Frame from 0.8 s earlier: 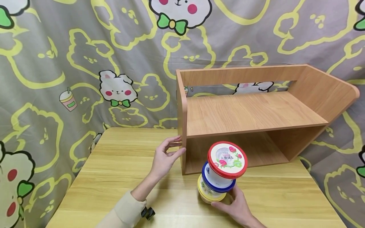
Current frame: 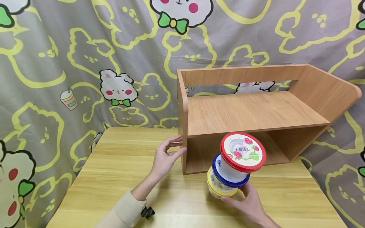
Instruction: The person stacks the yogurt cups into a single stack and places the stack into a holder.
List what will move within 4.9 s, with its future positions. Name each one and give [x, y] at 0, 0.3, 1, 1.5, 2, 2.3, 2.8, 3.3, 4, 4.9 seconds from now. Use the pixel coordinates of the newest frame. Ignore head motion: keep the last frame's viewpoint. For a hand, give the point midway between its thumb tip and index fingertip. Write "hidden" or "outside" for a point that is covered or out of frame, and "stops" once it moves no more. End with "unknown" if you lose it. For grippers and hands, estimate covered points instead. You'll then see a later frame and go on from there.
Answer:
stack of three yogurt cups: [234, 167] [243, 162] [262, 149] [275, 133] [287, 116] [292, 103] [292, 86] [284, 78] [278, 76] [271, 75]
right hand: [228, 188] [235, 186] [247, 176] [254, 163] [260, 149] [264, 137] [267, 119] [265, 109] [262, 101] [259, 99]

